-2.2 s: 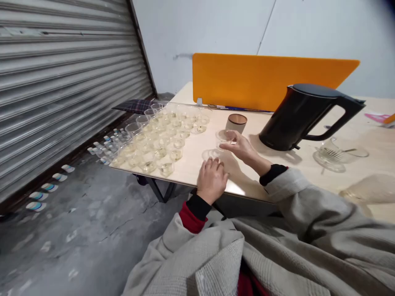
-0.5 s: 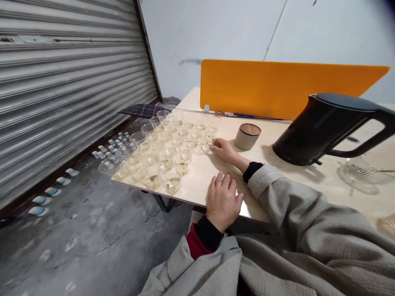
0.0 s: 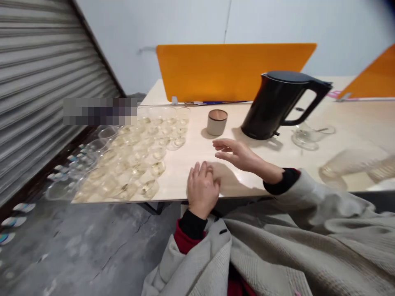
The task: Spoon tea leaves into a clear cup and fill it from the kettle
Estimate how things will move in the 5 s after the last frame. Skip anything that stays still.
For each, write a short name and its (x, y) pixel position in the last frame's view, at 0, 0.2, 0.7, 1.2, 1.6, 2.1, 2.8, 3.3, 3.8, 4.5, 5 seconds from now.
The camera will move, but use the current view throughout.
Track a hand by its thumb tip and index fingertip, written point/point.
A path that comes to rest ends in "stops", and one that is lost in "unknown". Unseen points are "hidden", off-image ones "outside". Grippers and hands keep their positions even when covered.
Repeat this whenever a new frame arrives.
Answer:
clear plastic cup: hidden hidden (345, 160) (362, 156) (303, 141) (223, 146) stops
beige ceramic tea canister: (217, 124) (217, 124) (217, 124) (217, 124) (217, 124) (217, 124) (217, 124) (217, 124) (217, 124) (236, 110) (233, 170)
round wooden lid: (218, 115) (218, 115) (218, 115) (218, 115) (218, 115) (218, 115) (218, 115) (218, 115) (218, 115) (242, 100) (236, 163)
right hand: (215, 154)/(211, 146) (287, 155)/(283, 151) (354, 162)/(345, 160) (371, 158)/(371, 155) (314, 149)/(310, 149) (228, 145)/(224, 148) (227, 146)/(219, 140) (233, 148)/(230, 134) (231, 123)/(234, 108) (231, 112)/(242, 88) (229, 180)/(233, 147)

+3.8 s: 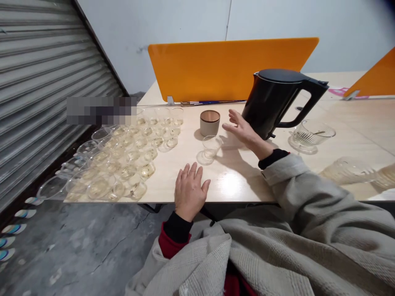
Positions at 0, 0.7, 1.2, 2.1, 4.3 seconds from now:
beige ceramic tea canister: (209, 125) (225, 112) (219, 175) (210, 173) (216, 175)
round wooden lid: (210, 116) (232, 101) (221, 168) (215, 169) (260, 163)
long gold spoon: (315, 133) (315, 133) (315, 133) (315, 133) (330, 127)
left hand: (207, 180)/(203, 168) (208, 181)/(202, 169) (209, 185)/(201, 164) (224, 188)/(209, 157) (224, 187)/(209, 159)
right hand: (221, 126)/(226, 109) (221, 114)/(232, 89) (214, 185)/(219, 151) (204, 178)/(213, 157) (350, 126)/(337, 121)

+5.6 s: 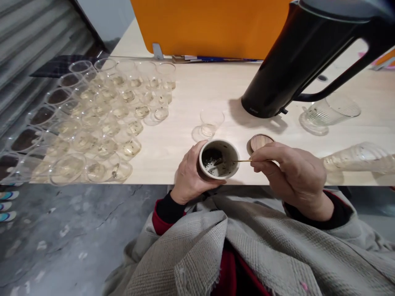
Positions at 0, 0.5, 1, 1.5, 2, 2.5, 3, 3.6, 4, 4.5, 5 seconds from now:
beige ceramic tea canister: (218, 160) (220, 165) (221, 168) (221, 168) (221, 168) (221, 169) (221, 169) (220, 167) (217, 163) (215, 159) (215, 160)
long gold spoon: (238, 161) (238, 167) (249, 167) (268, 158) (266, 163) (264, 163) (259, 162) (268, 162) (260, 160) (267, 159) (277, 181)
left hand: (226, 183)/(208, 142) (228, 186)/(212, 145) (227, 187)/(213, 146) (228, 189)/(212, 147) (229, 189)/(213, 148) (229, 191)/(212, 148) (230, 191)/(211, 146) (228, 188)/(211, 146) (225, 181)/(206, 143) stops
right hand: (253, 160)/(249, 165) (244, 169)/(243, 173) (247, 169)/(246, 171) (261, 159)/(258, 164) (259, 166)/(257, 171) (257, 168)/(254, 173) (246, 166)/(240, 169) (256, 159)/(255, 166) (263, 146)/(268, 150) (278, 145)/(282, 149) (284, 157)/(286, 160)

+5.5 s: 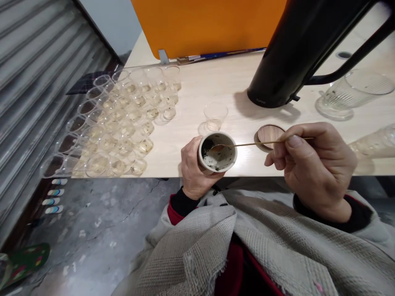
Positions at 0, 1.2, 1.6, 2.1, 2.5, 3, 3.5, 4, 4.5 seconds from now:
beige ceramic tea canister: (217, 154) (184, 95) (187, 97) (212, 147) (223, 148) (222, 149) (221, 149) (221, 150) (226, 152)
long gold spoon: (250, 144) (233, 86) (264, 74) (261, 124) (246, 146) (340, 114) outside (377, 93) (377, 93)
left hand: (229, 167)/(202, 139) (195, 106)/(168, 80) (194, 107)/(173, 80) (225, 158)/(195, 132) (234, 161)/(209, 134) (231, 160)/(207, 133) (230, 159)/(207, 133) (232, 160)/(209, 133) (237, 163)/(212, 134)
right hand: (285, 137)/(285, 140) (255, 83)/(248, 90) (277, 79)/(276, 80) (298, 119)/(289, 120) (257, 147)/(248, 145) (366, 123)/(352, 121) outside (369, 86)/(392, 83) (256, 143)/(262, 124)

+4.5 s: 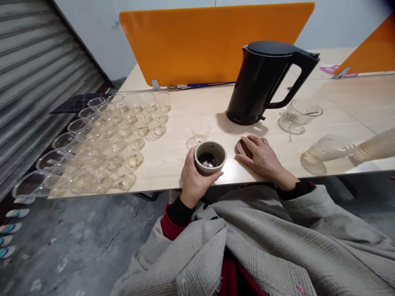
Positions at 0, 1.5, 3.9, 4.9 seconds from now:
beige ceramic tea canister: (210, 160) (206, 163) (200, 110) (200, 110)
round wooden lid: (244, 148) (209, 160) (200, 99) (200, 99)
left hand: (221, 171)/(198, 146) (220, 176)/(197, 147) (202, 165)/(195, 150) (208, 146)/(197, 132)
right hand: (236, 154)/(240, 138) (204, 174)/(197, 146) (255, 86)/(264, 62) (287, 105)/(296, 90)

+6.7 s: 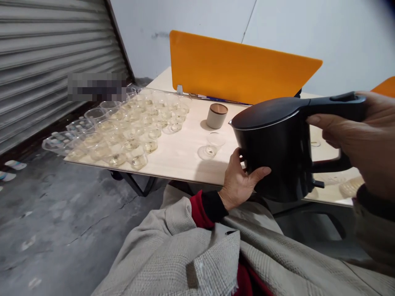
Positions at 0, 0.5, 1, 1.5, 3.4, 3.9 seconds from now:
black electric kettle: (276, 150) (273, 153) (272, 152) (271, 151) (268, 121) hidden
left hand: (274, 167)/(251, 151) (268, 165)/(249, 153) (266, 163)/(248, 153) (264, 162)/(247, 152) (216, 159)/(216, 150) (202, 155)/(203, 150)
right hand: (306, 121)/(325, 124) (287, 118)/(299, 119) (281, 117)/(290, 117) (276, 117)/(284, 114) (307, 107)/(317, 113) unknown

